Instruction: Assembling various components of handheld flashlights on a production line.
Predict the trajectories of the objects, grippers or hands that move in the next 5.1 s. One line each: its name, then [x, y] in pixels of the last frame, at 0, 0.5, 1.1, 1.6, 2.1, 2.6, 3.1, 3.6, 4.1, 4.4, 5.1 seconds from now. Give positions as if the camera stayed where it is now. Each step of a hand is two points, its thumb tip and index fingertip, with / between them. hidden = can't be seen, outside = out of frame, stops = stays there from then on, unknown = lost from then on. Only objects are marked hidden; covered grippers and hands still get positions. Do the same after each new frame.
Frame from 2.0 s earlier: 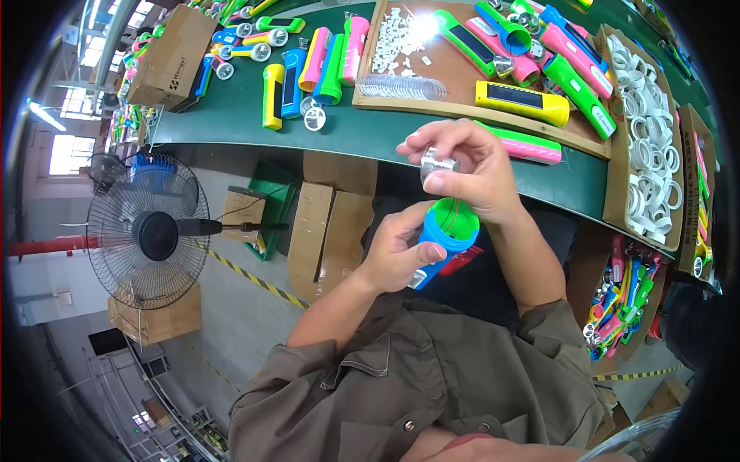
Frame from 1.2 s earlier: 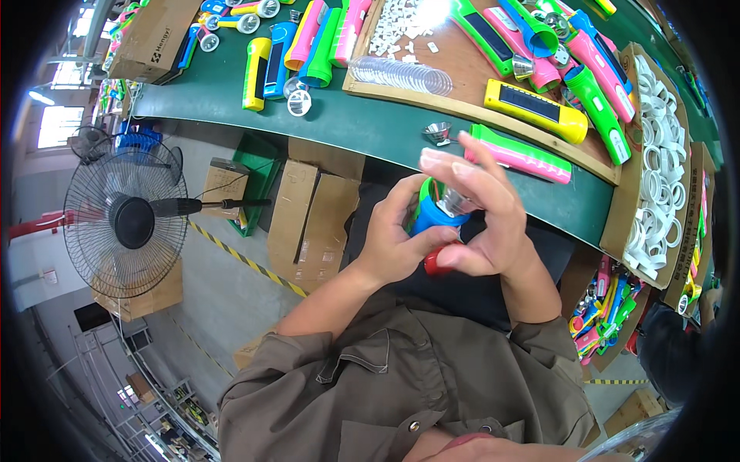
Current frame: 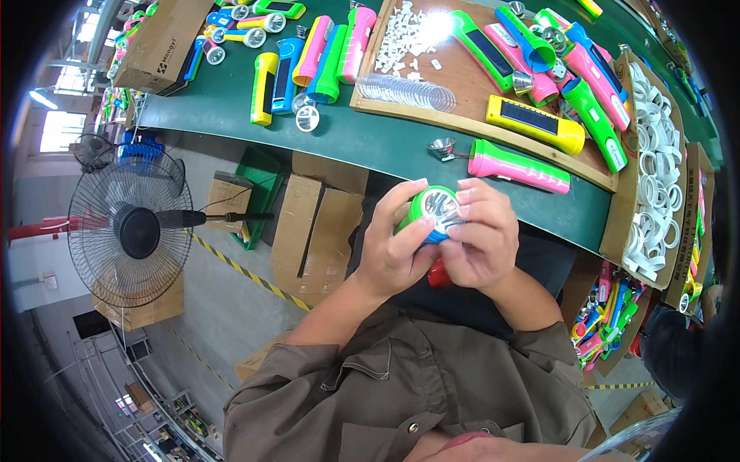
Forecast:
blue and green flashlight: [430, 219] [428, 216] [425, 219] [428, 227] [438, 222] [413, 259] [429, 305] [429, 304] [431, 304] [429, 302] [419, 231]
clear plastic lens: hidden hidden hidden hidden hidden hidden hidden hidden [441, 93] [448, 78] [448, 142]
left hand: [442, 237]/[428, 221] [443, 233]/[426, 218] [446, 235]/[419, 212] [446, 247]/[410, 201] [455, 250]/[437, 208] [423, 234]/[422, 215] [448, 287]/[452, 271] [448, 287]/[452, 269] [452, 286]/[456, 267] [448, 285]/[453, 268] [425, 225]/[417, 185]
right hand: [430, 250]/[447, 234] [442, 232]/[448, 223] [438, 234]/[449, 214] [444, 225]/[452, 203] [455, 227]/[465, 208] [461, 172]/[458, 165] [438, 103]/[451, 89] [442, 103]/[449, 72] [445, 101]/[450, 82] [446, 88]/[444, 64] [462, 132]/[448, 122]

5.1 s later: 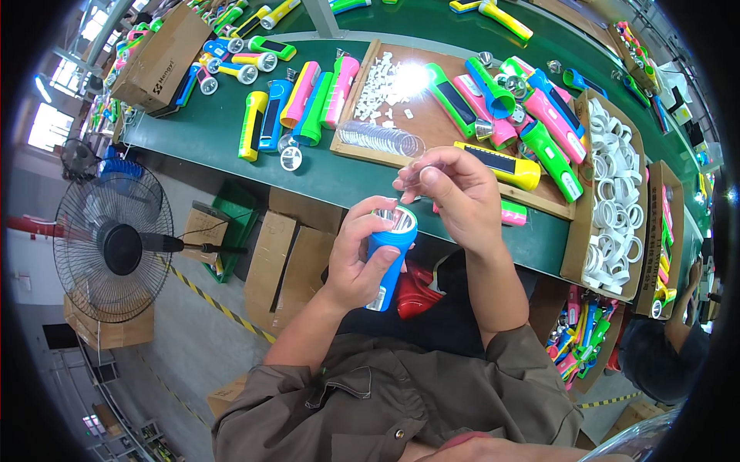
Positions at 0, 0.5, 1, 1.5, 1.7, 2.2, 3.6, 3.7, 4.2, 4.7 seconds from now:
blue and green flashlight: [388, 259] [392, 257] [387, 260] [381, 262] [379, 263] [382, 263] [379, 257] [377, 250] [426, 268] [403, 283]
clear plastic lens: [414, 182] [411, 188] [405, 193] [400, 193] [401, 191] [405, 191] [380, 211] [380, 203] [433, 229] [408, 244]
right hand: [426, 174]/[414, 166] [425, 184]/[412, 175] [422, 188]/[402, 181] [415, 190]/[398, 179] [418, 186]/[399, 178] [423, 186]/[406, 176] [402, 228]/[390, 208] [399, 232]/[385, 209] [582, 216]/[583, 200] [585, 151]/[586, 158]

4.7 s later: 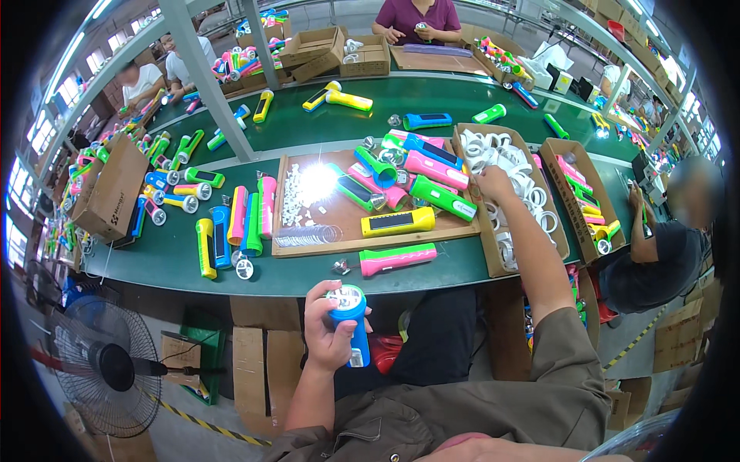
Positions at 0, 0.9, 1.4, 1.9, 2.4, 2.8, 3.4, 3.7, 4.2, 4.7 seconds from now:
blue and green flashlight: [353, 327] [388, 302] [391, 267] [399, 255] [408, 293] [406, 251] [418, 308] [409, 248] [406, 237] [410, 238]
clear plastic lens: [346, 298] [377, 271] hidden hidden hidden hidden hidden hidden hidden hidden
white plastic ring: hidden [407, 239] [403, 236] [401, 232] [407, 238] [417, 224] [437, 254] [417, 232] [415, 219] [420, 222]
left hand: [353, 324]/[336, 302] [387, 307]/[365, 276] [392, 288]/[359, 260] [407, 269]/[385, 252] [370, 262]/[408, 270] [423, 264]/[386, 246] [389, 264]/[430, 288] [418, 263]/[385, 236] [412, 254]/[375, 223] [421, 259]/[385, 228]
right hand: [476, 175]/[481, 180] [401, 262]/[396, 245] [383, 280]/[351, 227] [378, 288]/[355, 236] [396, 281]/[367, 243] [417, 159]/[369, 183] [394, 262]/[341, 281] [366, 221]/[357, 222] [366, 185]/[355, 228] [365, 193]/[358, 224]

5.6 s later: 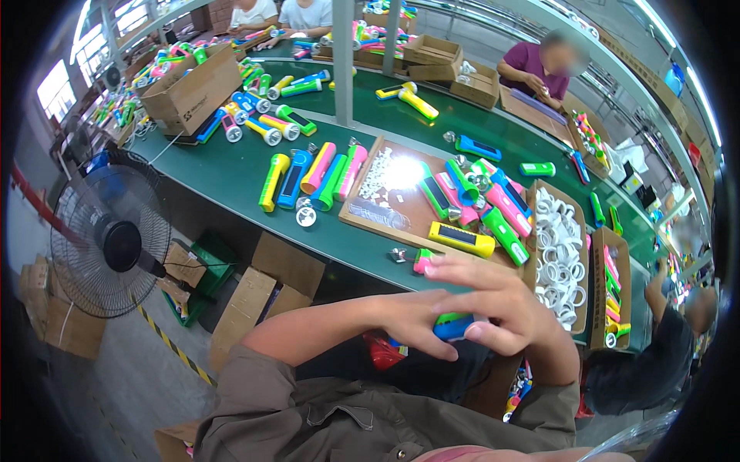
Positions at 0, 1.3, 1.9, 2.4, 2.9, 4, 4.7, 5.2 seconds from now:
blue and green flashlight: [444, 329] [383, 104] stops
green and blue flashlight: [479, 148] [479, 148] [462, 143] [393, 274] [411, 340] [420, 301] [388, 324] [358, 368]
left hand: [450, 350]/[468, 330] [402, 139]/[408, 126] [346, 336]/[346, 324] [422, 299]/[431, 259] [423, 353]/[423, 320] [435, 321]/[414, 274] [408, 336]/[399, 307] [386, 383]/[381, 347]
right hand: [469, 330]/[442, 309] [458, 319]/[447, 306] [465, 155]/[463, 136] [452, 309]/[435, 249] [454, 301]/[454, 285] [416, 321]/[438, 258] [417, 323]/[416, 312] [399, 224]/[403, 215]

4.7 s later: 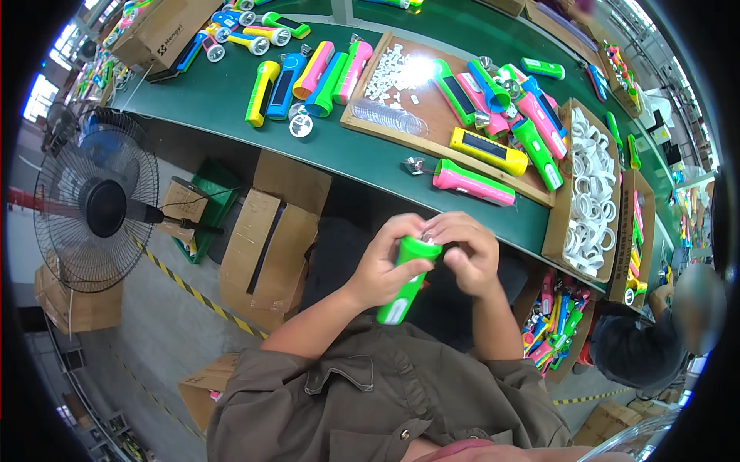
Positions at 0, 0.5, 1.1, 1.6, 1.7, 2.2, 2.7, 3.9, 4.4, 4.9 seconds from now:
green and blue flashlight: [407, 280] [382, 316] [387, 293] [385, 274] [380, 270] [367, 254] [375, 255] [385, 257] [360, 264] [356, 259]
clear plastic lens: hidden [412, 123] [432, 200] [408, 231] [397, 224] [387, 214] [401, 215] [399, 226] [393, 221] [387, 216]
left hand: [427, 269]/[417, 233] [401, 319]/[395, 278] [410, 290]/[402, 253] [406, 273]/[400, 236] [400, 270]/[393, 234] [386, 252]/[374, 216] [392, 256]/[385, 219] [396, 268]/[396, 232] [372, 264]/[372, 226] [367, 258]/[370, 221]
right hand: [439, 256]/[438, 241] [415, 129]/[418, 118] [437, 203]/[430, 199] [407, 226]/[410, 222] [396, 223]/[394, 215] [395, 215]/[392, 203] [407, 209]/[404, 210] [406, 225]/[403, 223] [393, 219]/[386, 200] [390, 211]/[388, 207]

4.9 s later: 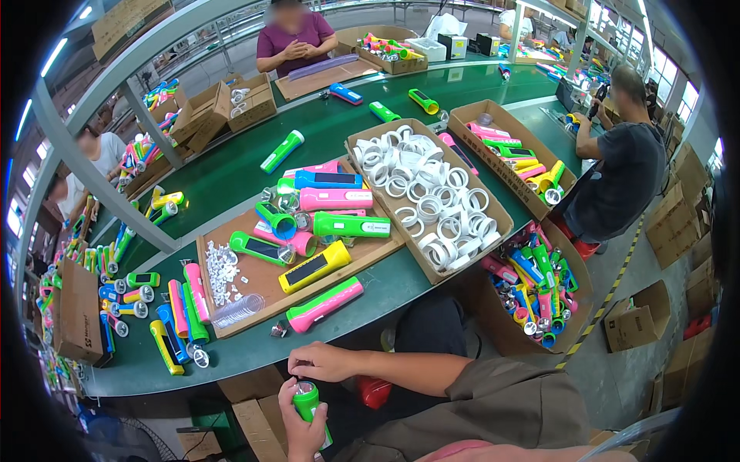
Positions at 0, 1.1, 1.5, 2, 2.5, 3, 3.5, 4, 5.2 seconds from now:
green and blue flashlight: [311, 413] [312, 420] [313, 396] [305, 409] [307, 403] [308, 400] [292, 407] [287, 418] [280, 420]
clear plastic lens: [297, 375] [301, 383] [308, 359] [279, 374] [273, 369] [276, 369] [269, 385] [269, 394] [265, 392]
left hand: [319, 406]/[293, 386] [322, 412]/[297, 393] [330, 399]/[303, 377] [321, 409]/[294, 393] [324, 406]/[294, 386] [324, 401]/[295, 383] [315, 394]/[268, 384] [308, 409]/[258, 393] [301, 413]/[256, 393]
right hand: [295, 371]/[293, 368] [301, 383]/[300, 381] [311, 368]/[302, 347] [282, 370]/[261, 358] [274, 359]/[267, 363] [281, 361]/[273, 363] [287, 385]/[269, 387] [286, 409]/[267, 397] [284, 413]/[262, 389]

